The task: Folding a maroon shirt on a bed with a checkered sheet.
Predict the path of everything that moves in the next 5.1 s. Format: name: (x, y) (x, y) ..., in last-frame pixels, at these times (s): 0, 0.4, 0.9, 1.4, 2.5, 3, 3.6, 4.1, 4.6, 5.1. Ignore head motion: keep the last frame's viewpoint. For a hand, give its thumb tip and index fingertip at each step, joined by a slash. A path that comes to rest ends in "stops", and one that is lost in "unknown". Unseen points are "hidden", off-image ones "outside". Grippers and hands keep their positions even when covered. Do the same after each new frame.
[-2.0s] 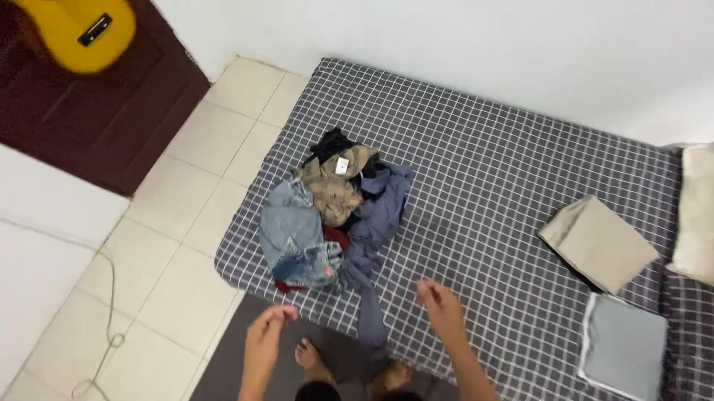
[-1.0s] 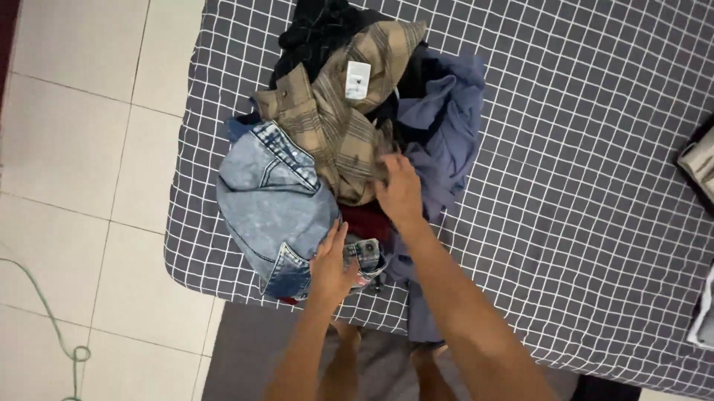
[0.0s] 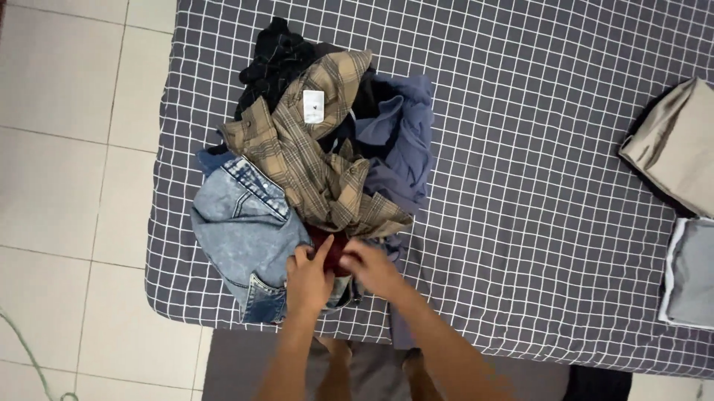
maroon polo shirt: (332, 247) (376, 256) outside hidden hidden hidden hidden outside outside outside
left hand: (329, 272)/(329, 239) (349, 260)/(353, 241) outside unknown
right hand: (337, 256)/(339, 254) (422, 231)/(399, 238) outside unknown

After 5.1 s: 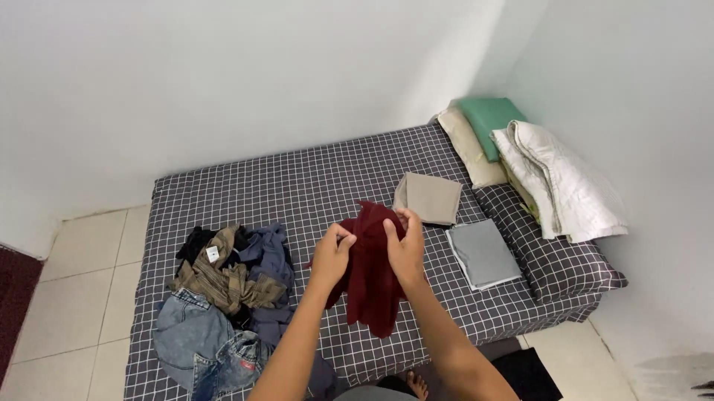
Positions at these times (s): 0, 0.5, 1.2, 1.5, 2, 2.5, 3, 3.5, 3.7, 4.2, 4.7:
maroon polo shirt: (370, 267) (353, 287) (371, 267) (353, 293) (353, 285) (364, 277) (363, 299) (375, 251) (385, 227) (406, 221) (393, 216)
left hand: (355, 235)/(353, 238) (335, 234)/(334, 241) (337, 232)/(337, 237) (357, 228)/(354, 232) (339, 268)/(334, 268) (336, 252)/(336, 251) (356, 262)/(355, 259) (357, 216)/(360, 212) (368, 197)/(373, 193) (380, 193)/(380, 194) (356, 201)/(356, 196)
right hand: (387, 220)/(397, 211) (355, 247)/(363, 243) (403, 230)/(406, 229) (355, 265)/(359, 256) (370, 234)/(365, 223) (399, 237)/(395, 236) (369, 264)/(357, 247) (409, 266)/(406, 267) (397, 254)/(409, 229) (450, 200)/(451, 203) (407, 254)/(407, 254)

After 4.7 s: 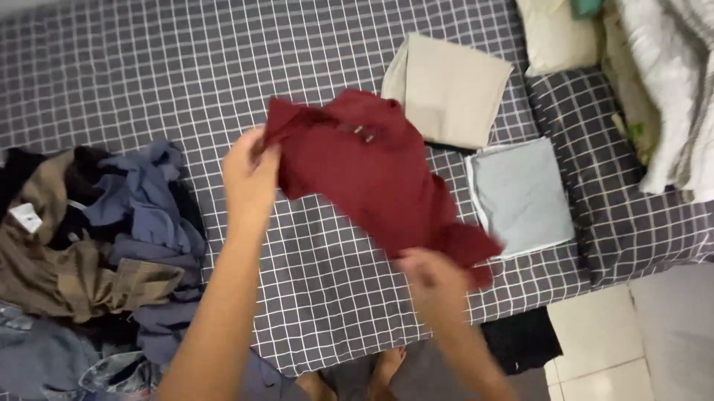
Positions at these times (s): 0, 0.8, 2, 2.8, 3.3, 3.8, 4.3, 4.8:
maroon polo shirt: (374, 178) (308, 220) (336, 236) (340, 230) (341, 245) (340, 240) (338, 249) (335, 241)
left hand: (277, 143)/(279, 125) (216, 264)/(201, 256) (258, 319)/(251, 325) (291, 182)/(262, 169) (288, 199)/(267, 206) (250, 207)/(251, 203) (249, 254)/(243, 262) (223, 230)/(215, 242)
right hand: (398, 262)/(399, 261) (268, 301)/(263, 296) (458, 266)/(464, 265) (381, 160)/(386, 162) (407, 199)/(411, 207) (434, 183)/(433, 188) (424, 208)/(430, 203) (444, 192)/(447, 201)

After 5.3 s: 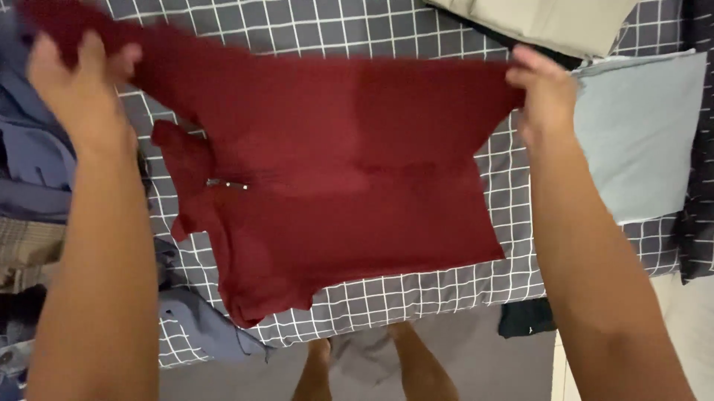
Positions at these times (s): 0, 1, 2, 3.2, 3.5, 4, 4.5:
maroon polo shirt: (329, 167) (336, 161) (347, 169) (314, 165) (299, 166) (322, 160) (313, 156)
left hand: (90, 37)/(50, 33) (230, 241)/(225, 249) (237, 242)/(212, 230) (202, 162)/(196, 166) (162, 135)/(155, 120) (216, 102)/(189, 68) (222, 102)/(199, 70)
right hand: (508, 79)/(516, 48) (494, 188)/(499, 193) (487, 164)/(510, 154) (151, 67)/(175, 50) (160, 63)/(188, 53) (235, 26)/(266, 30) outside/(253, 5)

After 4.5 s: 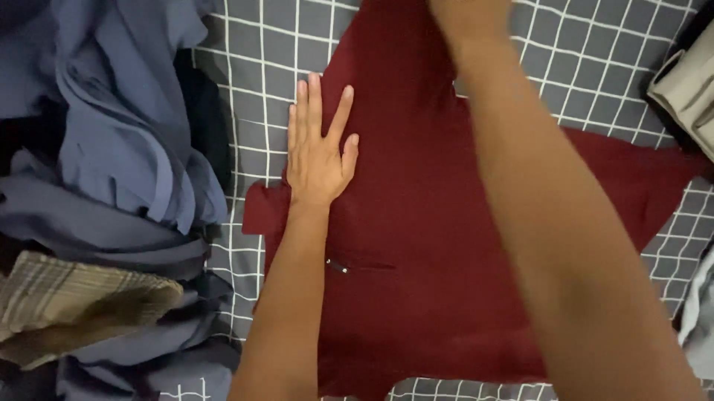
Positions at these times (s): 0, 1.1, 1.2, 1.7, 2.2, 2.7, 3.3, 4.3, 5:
maroon polo shirt: (452, 234) (440, 243) (438, 253) (449, 246) (455, 257) (455, 257) (463, 277) (472, 290) (464, 288)
left hand: (356, 133)/(349, 89) (359, 134)/(350, 86) (361, 166)/(349, 118) (399, 324)/(399, 295) (394, 318)/(393, 290) (388, 313)/(385, 285) (472, 372)/(487, 355) (474, 388)/(471, 380) (475, 364)/(476, 363)
right hand: (426, 4)/(464, 37) (461, 110)/(497, 65) (470, 164)/(502, 124) (494, 300)/(526, 274) (501, 310)/(535, 287) (548, 351)/(571, 337) (589, 375)/(611, 366) (558, 381)/(566, 369) (571, 396)/outside

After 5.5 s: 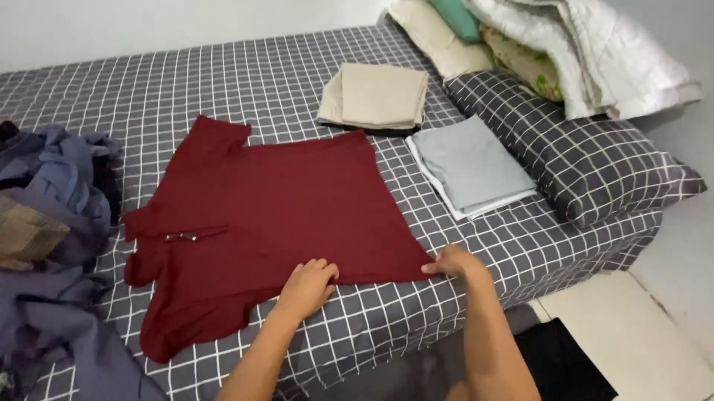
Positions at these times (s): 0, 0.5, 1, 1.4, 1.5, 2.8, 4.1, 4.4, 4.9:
left hand: (332, 289)/(333, 282) (170, 300)/(140, 310) (144, 311)/(148, 308) (179, 337)/(154, 332) (180, 346)/(151, 337) (148, 288)/(153, 295) (133, 292)/(95, 269) (241, 259)/(246, 241) (268, 263)/(259, 247)
right hand: (424, 270)/(438, 273) (254, 318)/(260, 301) (240, 285)/(246, 285) (227, 345)/(222, 319) (239, 353)/(230, 323) outside (213, 338)/(207, 315) (383, 192)/(402, 182) (386, 196)/(374, 193)

